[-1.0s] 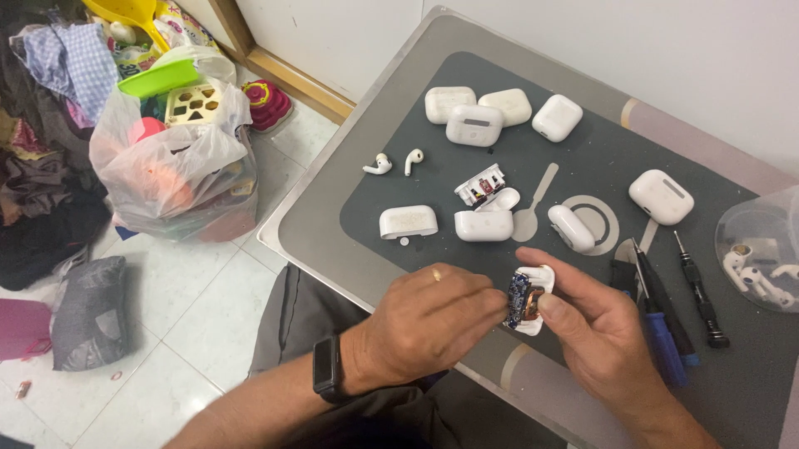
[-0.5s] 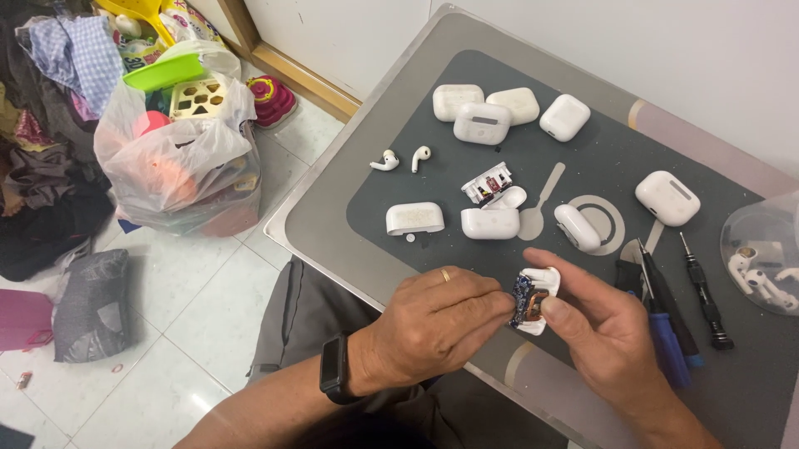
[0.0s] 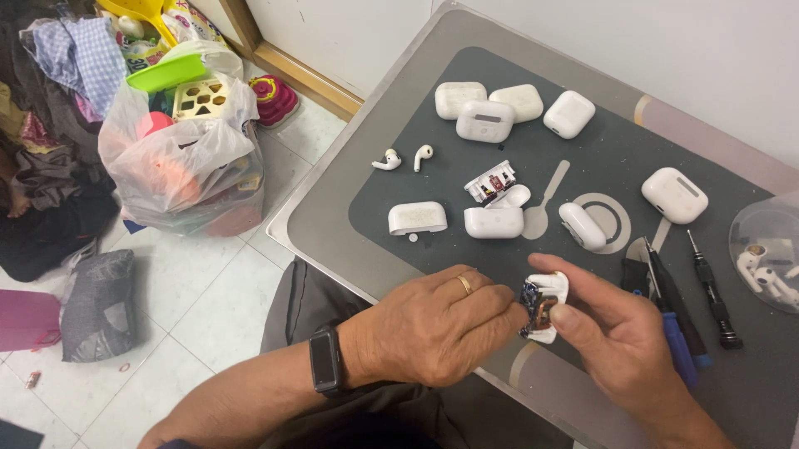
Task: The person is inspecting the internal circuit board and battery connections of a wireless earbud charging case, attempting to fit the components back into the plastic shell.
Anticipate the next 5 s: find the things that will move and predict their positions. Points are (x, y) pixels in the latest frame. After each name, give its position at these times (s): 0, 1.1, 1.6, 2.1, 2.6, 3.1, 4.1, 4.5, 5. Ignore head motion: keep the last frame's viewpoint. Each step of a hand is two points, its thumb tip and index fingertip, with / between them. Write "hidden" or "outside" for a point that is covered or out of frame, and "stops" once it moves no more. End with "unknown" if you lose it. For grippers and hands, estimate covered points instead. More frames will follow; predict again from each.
white earbud case insert with circuit board and copper coil: (543, 307) (535, 300) (533, 301) (533, 297) (538, 289) (541, 284) (540, 292) stops
left hand: (510, 307)/(522, 304) (514, 305)/(519, 288) (509, 305)/(517, 286) (510, 304)/(512, 283) (493, 287)/(499, 266) (470, 288)/(475, 294) (511, 279)/(520, 287) stops
right hand: (556, 310)/(538, 261) (549, 302)/(534, 255) (547, 302)/(530, 256) (550, 298)/(535, 252) (552, 289)/(538, 246) (556, 284)/(544, 241) (553, 292)/(544, 249) stops

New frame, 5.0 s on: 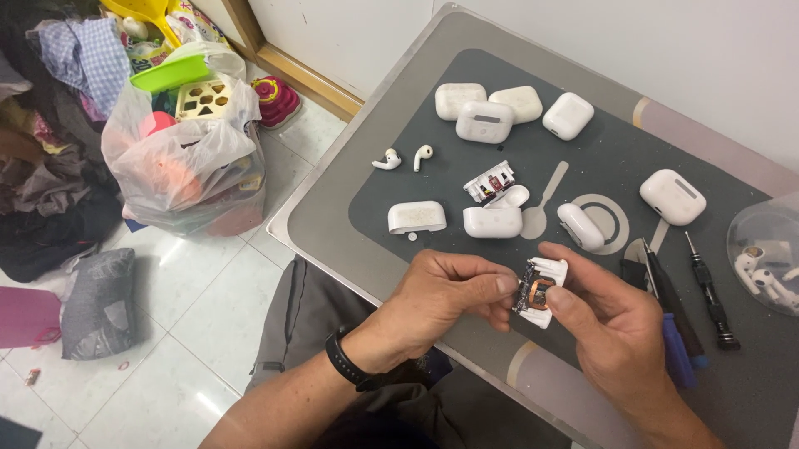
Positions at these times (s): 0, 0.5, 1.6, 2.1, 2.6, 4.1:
white earbud case insert with circuit board and copper coil: (541, 292) (538, 292) (539, 288) (536, 288) (533, 289) (519, 282)
left hand: (512, 279)/(521, 287) (508, 280)/(517, 286) (508, 280)/(516, 281) (504, 282)/(514, 285) (504, 285)/(511, 289) (507, 289)/(525, 263)
right hand: (554, 291)/(546, 250) (551, 294)/(546, 251) (552, 293)/(552, 253) (546, 300)/(552, 254) (546, 301)/(549, 258) (527, 301)/(522, 265)

